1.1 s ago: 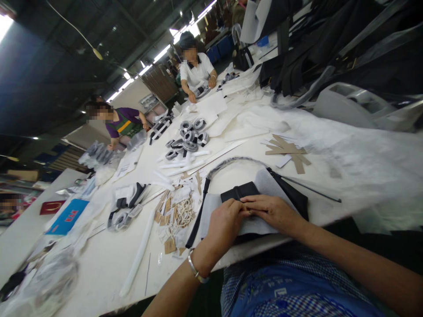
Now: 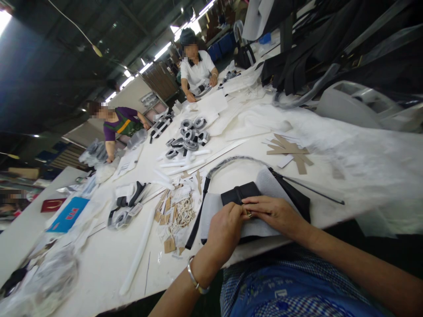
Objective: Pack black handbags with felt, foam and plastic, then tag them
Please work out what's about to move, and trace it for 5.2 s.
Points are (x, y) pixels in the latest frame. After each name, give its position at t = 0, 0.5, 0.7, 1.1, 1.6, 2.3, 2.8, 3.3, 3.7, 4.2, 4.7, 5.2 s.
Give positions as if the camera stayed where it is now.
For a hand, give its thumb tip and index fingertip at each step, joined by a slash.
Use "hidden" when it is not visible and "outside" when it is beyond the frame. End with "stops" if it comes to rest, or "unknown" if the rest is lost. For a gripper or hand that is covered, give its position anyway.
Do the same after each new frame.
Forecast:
left hand: (246, 214)/(246, 217) (243, 216)/(248, 210) (245, 216)/(251, 212) (244, 221)/(247, 220) (238, 216)/(241, 220) (242, 228)/(243, 222) (247, 227)/(246, 226) (244, 227)/(245, 229) (248, 224)/(247, 224) (246, 225)/(247, 228) (245, 226)/(249, 226) (244, 225)/(249, 230)
right hand: (252, 210)/(241, 209) (253, 209)/(242, 206) (253, 209)/(242, 207) (252, 211)/(242, 209) (253, 213)/(242, 209) (253, 217)/(243, 212) (253, 218)/(243, 214) (254, 217)/(244, 213) (255, 217)/(243, 213) stops

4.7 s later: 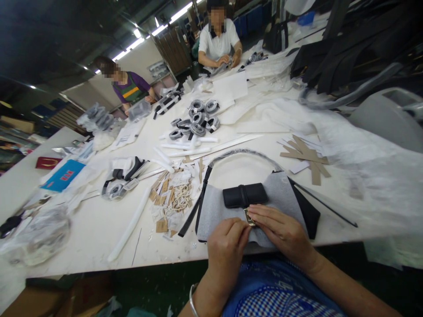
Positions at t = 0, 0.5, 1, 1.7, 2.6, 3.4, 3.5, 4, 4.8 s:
left hand: (246, 226)/(250, 227) (245, 226)/(250, 232) (240, 232)/(242, 235) (249, 225)/(250, 225) (262, 244)/(264, 249) (184, 291)/(192, 285) (187, 280)/(192, 275) (196, 270)/(198, 261) (240, 243)/(251, 225)

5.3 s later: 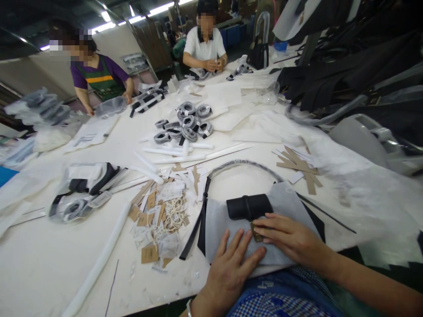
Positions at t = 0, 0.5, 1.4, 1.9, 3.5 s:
left hand: (246, 259)/(264, 250) (253, 262)/(265, 248) (246, 263)/(266, 251) (245, 264)/(266, 250) (262, 259)/(270, 245)
right hand: (268, 238)/(254, 231) (262, 238)/(252, 225) (257, 230)/(249, 229) (255, 230)/(253, 233) (261, 171)/(251, 167)

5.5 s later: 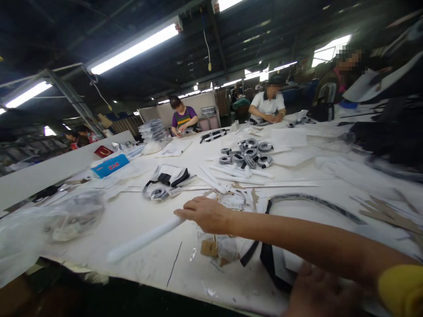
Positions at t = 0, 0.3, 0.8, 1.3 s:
black handbag with grey felt cover: (317, 251) (317, 251) (338, 266) (327, 263)
long white foam roll: (155, 233) (301, 233) outside outside
flat white foam pad: hidden (356, 268) (357, 266) (344, 268)
right hand: (193, 217)/(182, 213) (376, 242)/(339, 224) outside outside

